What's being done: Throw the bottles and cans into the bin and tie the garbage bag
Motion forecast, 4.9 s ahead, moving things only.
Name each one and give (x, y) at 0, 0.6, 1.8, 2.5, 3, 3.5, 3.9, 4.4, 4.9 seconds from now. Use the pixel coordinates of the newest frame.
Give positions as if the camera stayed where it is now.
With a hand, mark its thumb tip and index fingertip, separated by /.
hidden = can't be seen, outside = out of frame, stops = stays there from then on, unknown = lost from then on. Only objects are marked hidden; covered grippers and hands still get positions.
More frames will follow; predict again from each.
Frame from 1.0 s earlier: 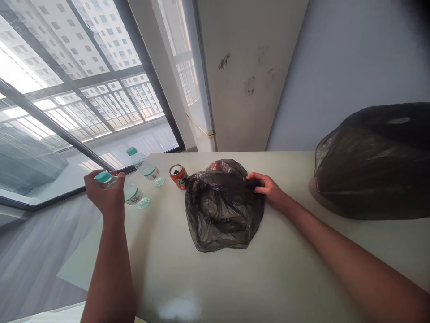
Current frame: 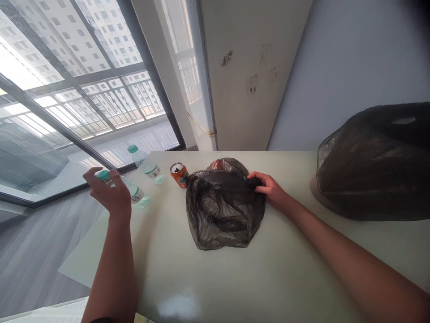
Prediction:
clear plastic bottle with green cap: (129, 188) (124, 192) (122, 193) (122, 193) (121, 193) (121, 191) (120, 192) (121, 192) (114, 193)
left hand: (115, 174)/(104, 167) (105, 178)/(99, 172) (106, 179)/(93, 172) (104, 182)/(94, 178) (103, 182)/(94, 179) (96, 183)/(92, 179) (98, 183)/(92, 179) (97, 183)/(93, 178) (96, 179)/(84, 176)

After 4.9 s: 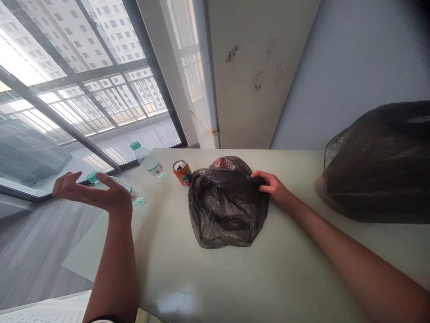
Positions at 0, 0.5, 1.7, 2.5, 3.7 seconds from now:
orange soda can: hidden hidden hidden (216, 194) (150, 211)
left hand: (98, 175)/(87, 172) (229, 208)/(237, 207) (223, 195)/(224, 186) (221, 195)/(220, 192) (153, 215)/(160, 204)

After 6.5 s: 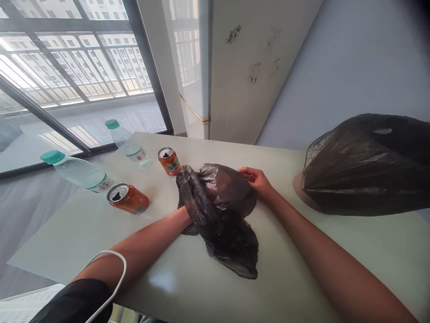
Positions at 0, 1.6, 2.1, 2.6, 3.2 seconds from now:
loose black garbage bag: (218, 215) (220, 207) (222, 208) (327, 207) (317, 298)
right hand: (239, 180)/(235, 175) (244, 173)/(241, 171) (249, 164)/(249, 163) unknown

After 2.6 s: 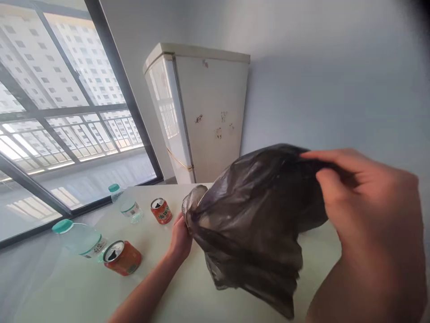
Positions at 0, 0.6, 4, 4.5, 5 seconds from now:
loose black garbage bag: (252, 224) (233, 267) (273, 200) (268, 240) (234, 205)
right hand: (320, 167)/(298, 157) (242, 211)/(230, 217) unknown

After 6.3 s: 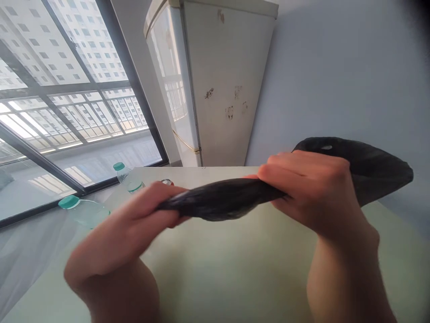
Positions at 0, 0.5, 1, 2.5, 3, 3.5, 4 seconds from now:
loose black garbage bag: (225, 198) (211, 118) (312, 152) (255, 191) (240, 182) (234, 186) (229, 185)
left hand: (183, 214)/(180, 217) (196, 183)/(193, 192) (264, 232)/(251, 229) (248, 206)/(240, 214) (229, 169)/(229, 179) (224, 172)/(228, 181) (226, 173)/(231, 183)
right hand: (258, 177)/(274, 191) (229, 221)/(216, 184) (265, 161)/(236, 161) (255, 160)/(253, 170) (253, 154)/(241, 169) (245, 158)/(239, 185) (242, 161)/(248, 192)

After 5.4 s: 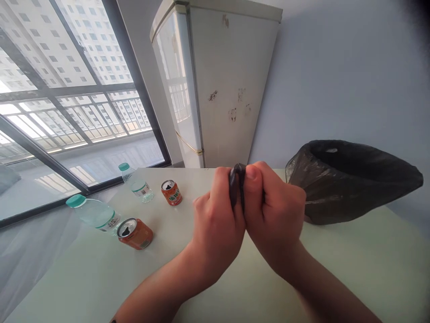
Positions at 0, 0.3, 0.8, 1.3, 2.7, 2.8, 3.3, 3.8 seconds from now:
loose black garbage bag: (237, 185) (238, 184) (239, 183) (236, 175) (234, 176) (236, 177) (236, 178) (241, 188)
left hand: (244, 179)/(236, 196) (244, 180)/(234, 196) (234, 184)/(234, 200) (225, 193)/(235, 201) (217, 200)/(235, 203) (218, 199)/(235, 203) (222, 195)/(234, 202) (233, 177)/(231, 196)
right hand: (249, 170)/(259, 202) (250, 170)/(259, 201) (245, 171)/(255, 202) (243, 174)/(255, 203) (238, 176)/(253, 205) (240, 177)/(254, 205) (240, 176)/(254, 205) (249, 166)/(266, 197)

